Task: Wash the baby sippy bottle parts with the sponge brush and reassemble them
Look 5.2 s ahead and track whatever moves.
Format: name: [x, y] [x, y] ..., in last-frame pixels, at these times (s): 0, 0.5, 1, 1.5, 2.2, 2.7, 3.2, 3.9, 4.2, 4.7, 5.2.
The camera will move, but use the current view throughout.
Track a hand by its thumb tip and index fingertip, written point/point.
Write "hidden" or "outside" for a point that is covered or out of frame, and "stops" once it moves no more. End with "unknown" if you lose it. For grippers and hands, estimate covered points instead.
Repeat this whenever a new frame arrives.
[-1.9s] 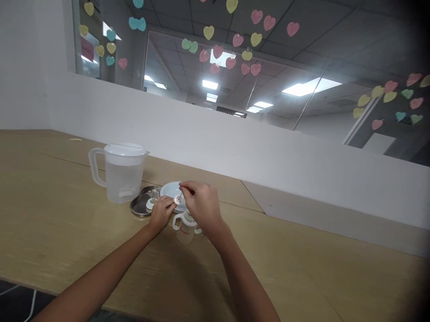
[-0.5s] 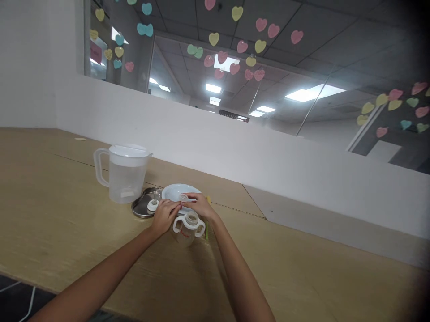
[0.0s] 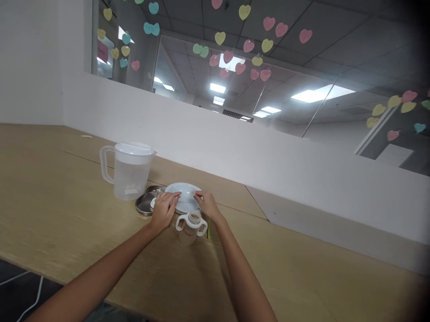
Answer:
white screw collar ring: [153, 204] [153, 204] hidden hidden [170, 188] [185, 201] [187, 194] [188, 199] [193, 208] [193, 212] [193, 214]
silicone nipple with weighted straw: [196, 196] [190, 199] [200, 182] [193, 195] [192, 192] [181, 198] [181, 191] [182, 196] [194, 202] stops
left hand: [177, 198]/[182, 195] [195, 226]/[196, 210] [167, 193]/[169, 192] [159, 198]/[160, 197] [166, 190]/[166, 186] [175, 191]/[176, 193] [173, 195]/[174, 195] [195, 225]/[190, 209] [194, 224]/[190, 198] [194, 225]/[191, 202] [195, 222]/[191, 210]
right hand: [195, 195]/[191, 198] [190, 199]/[189, 204] [201, 179]/[198, 182] [194, 198]/[190, 202] [191, 199]/[188, 190] [176, 208]/[178, 201] [176, 199]/[179, 189] [179, 207]/[184, 196] [191, 213]/[191, 201] [196, 210]/[192, 205] [189, 198]/[199, 205]

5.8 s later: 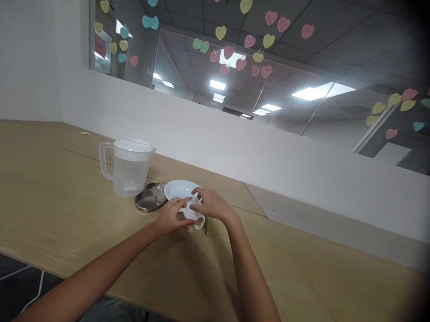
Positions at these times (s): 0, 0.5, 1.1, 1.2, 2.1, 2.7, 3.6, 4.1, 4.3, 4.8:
clear bottle cap: [158, 194] [158, 194] [158, 194] [158, 194] [165, 177] [192, 196] [194, 199] stops
left hand: [194, 222]/[192, 198] [196, 223]/[191, 197] [195, 226]/[189, 193] [185, 207]/[180, 185] [162, 183]/[157, 171] [195, 218]/[188, 190] [195, 217]/[190, 200] [195, 216]/[191, 205] stops
right hand: [194, 206]/[191, 195] [184, 209]/[193, 199] [187, 210]/[191, 197] [187, 210]/[193, 197] [185, 203]/[184, 180] [186, 206]/[193, 190] [192, 206]/[192, 194] [188, 206]/[194, 205] [202, 185]/[202, 195] [206, 198]/[207, 199]

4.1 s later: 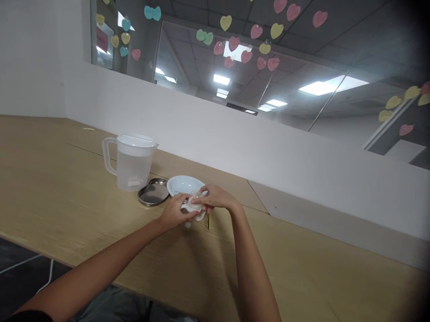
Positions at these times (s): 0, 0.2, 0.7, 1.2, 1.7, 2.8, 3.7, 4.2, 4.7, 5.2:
clear bottle cap: [197, 196] [197, 195] [198, 194] [197, 195] [198, 194] [198, 193] [203, 188] stops
right hand: [190, 202]/[197, 201] [205, 181]/[205, 191] [208, 194]/[209, 195] [208, 202]/[206, 199] [210, 196]/[209, 198] [191, 197]/[192, 191] [200, 181]/[200, 179] [199, 178]/[201, 175] [197, 185]/[197, 187] [200, 189]/[198, 184]

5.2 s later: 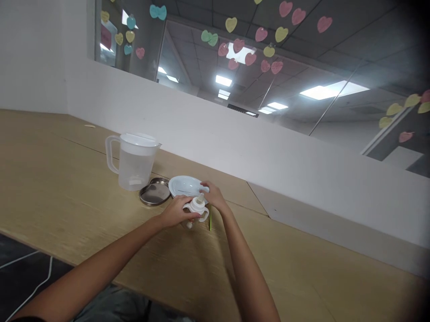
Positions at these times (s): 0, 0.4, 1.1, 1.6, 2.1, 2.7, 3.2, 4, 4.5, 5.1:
white screw collar ring: [198, 205] [197, 206] [199, 207] [202, 208] [205, 206] [214, 182] [210, 177] [220, 184] [209, 188] [185, 194]
silicone nipple with weighted straw: [200, 199] [198, 198] [198, 199] [200, 200] [202, 197] [217, 176] [212, 173] [223, 181] [211, 183] [190, 189]
left hand: [200, 216]/[199, 201] [199, 221]/[200, 207] [199, 219]/[200, 205] [199, 218]/[202, 198] [199, 220]/[199, 194] [198, 215]/[197, 189] [186, 192]/[188, 191] [181, 191]/[181, 192] [183, 191]/[183, 187] [189, 197]/[188, 185]
right hand: [202, 190]/[200, 185] [195, 210]/[195, 197] [197, 208]/[193, 200] [202, 211]/[193, 202] [205, 194]/[199, 193] [224, 172]/[218, 170] [220, 171]/[216, 168] [228, 178]/[222, 176] [214, 180]/[208, 178] [190, 192]/[187, 189]

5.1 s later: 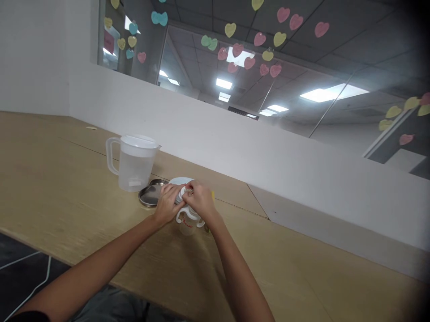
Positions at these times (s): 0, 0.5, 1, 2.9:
silicone nipple with weighted straw: [188, 191] [205, 177] [195, 199] [195, 197]
left hand: [187, 198]/[187, 186] [186, 195]/[183, 183] [183, 196]/[181, 194] unknown
right hand: [188, 193]/[185, 190] [205, 173]/[205, 174] [196, 201]/[195, 200] [261, 316]/[237, 317]

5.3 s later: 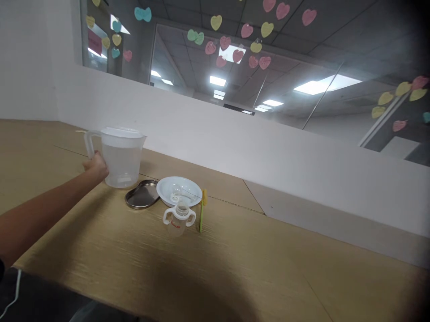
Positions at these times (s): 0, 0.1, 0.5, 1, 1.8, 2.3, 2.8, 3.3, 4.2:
clear bottle cap: [177, 190] [177, 190] [177, 190] [177, 190] hidden hidden hidden [181, 194] [186, 170]
yellow sponge brush with green handle: [202, 210] [202, 210] [202, 210] [202, 210] [212, 194] [194, 191] [191, 191] [196, 190] [203, 184]

